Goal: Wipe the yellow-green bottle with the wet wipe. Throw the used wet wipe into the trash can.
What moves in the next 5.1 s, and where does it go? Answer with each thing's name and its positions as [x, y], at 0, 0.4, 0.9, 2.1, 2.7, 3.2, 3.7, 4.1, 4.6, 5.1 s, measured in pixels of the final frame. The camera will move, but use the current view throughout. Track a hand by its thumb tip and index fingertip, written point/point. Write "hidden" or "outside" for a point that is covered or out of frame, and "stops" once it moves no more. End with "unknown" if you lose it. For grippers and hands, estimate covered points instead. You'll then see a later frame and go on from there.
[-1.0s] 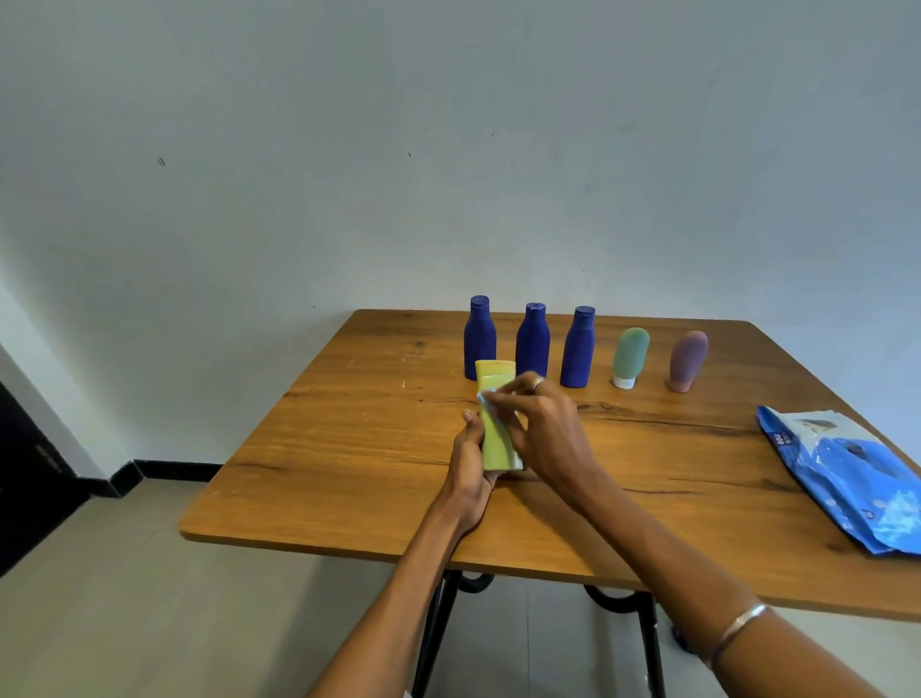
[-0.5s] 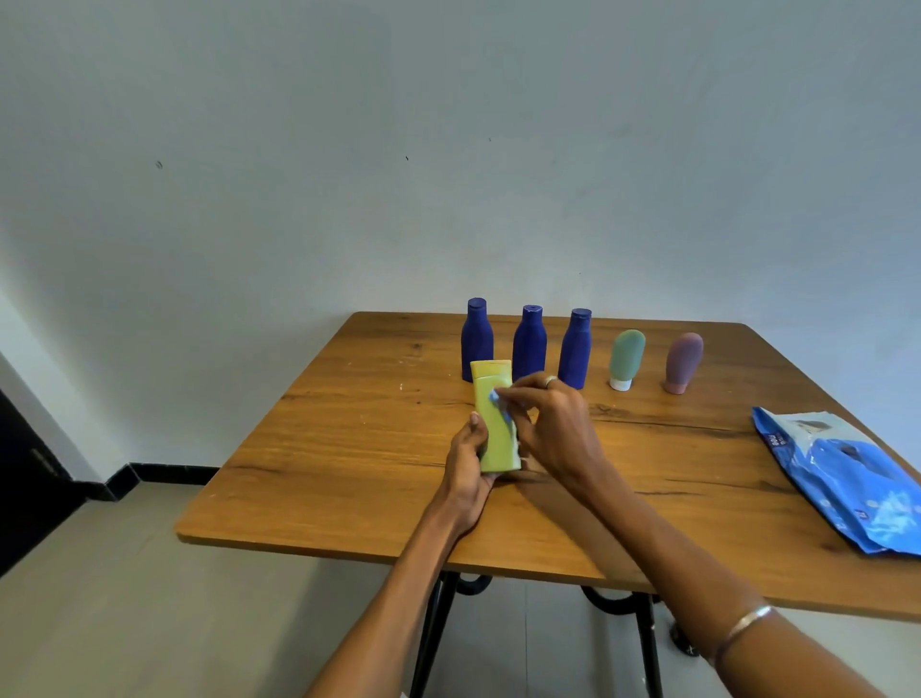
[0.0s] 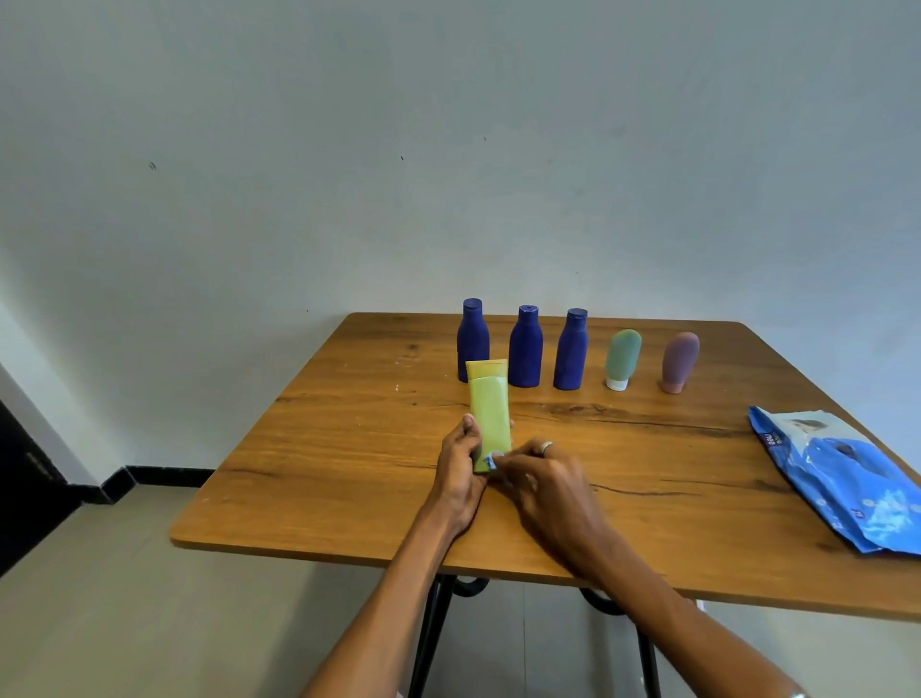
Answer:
yellow-green bottle: [489, 414] [494, 417] [480, 412] [417, 359] [417, 342] stops
crumpled blue-white wet wipe: [492, 462] [501, 394] [502, 463] [470, 411] [470, 385] [469, 387] [472, 388] [487, 390] [563, 420] [597, 443]
left hand: [470, 416]/[495, 417] [474, 418]/[497, 412] [460, 414]/[489, 410] [414, 363]/[413, 350] [414, 358]/[419, 338] [415, 359]/[419, 338] [414, 363]/[418, 341] [383, 369]/[381, 357] [501, 427]/[493, 390] [531, 449]/[519, 410]
right hand: [498, 475]/[491, 457] [512, 403]/[507, 383] [505, 466]/[502, 455] [463, 425]/[466, 406] [466, 397]/[467, 380] [464, 396]/[466, 381] [466, 396]/[469, 383] [485, 399]/[486, 385] [562, 435]/[560, 415] [595, 452]/[594, 433]

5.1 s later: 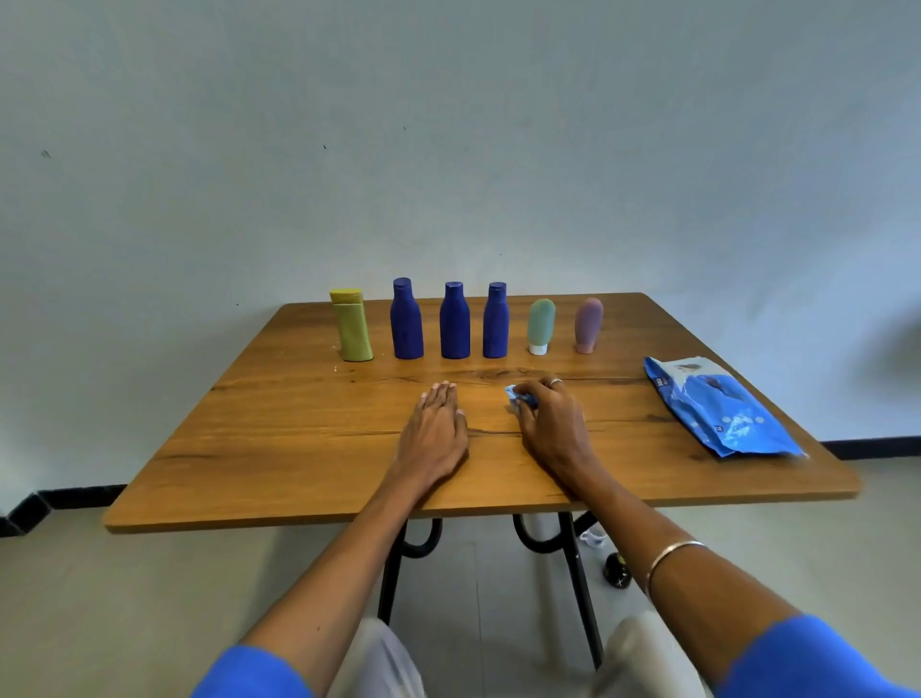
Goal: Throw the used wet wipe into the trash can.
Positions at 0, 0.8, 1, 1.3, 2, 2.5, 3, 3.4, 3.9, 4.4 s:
crumpled blue-white wet wipe: [518, 396] [522, 334] [524, 300] [518, 283] [426, 285] [210, 366] outside outside [6, 689] outside
left hand: [461, 407]/[449, 375] [472, 338]/[463, 328] [479, 314]/[467, 312] [478, 299]/[466, 298] [379, 312]/[363, 309] [146, 434]/[118, 442] outside outside outside outside
right hand: [516, 404]/[515, 388] [528, 339]/[521, 333] [531, 300]/[525, 297] [528, 283]/[521, 280] [434, 280]/[429, 282] [224, 361]/[210, 368] outside outside [42, 658]/outside outside

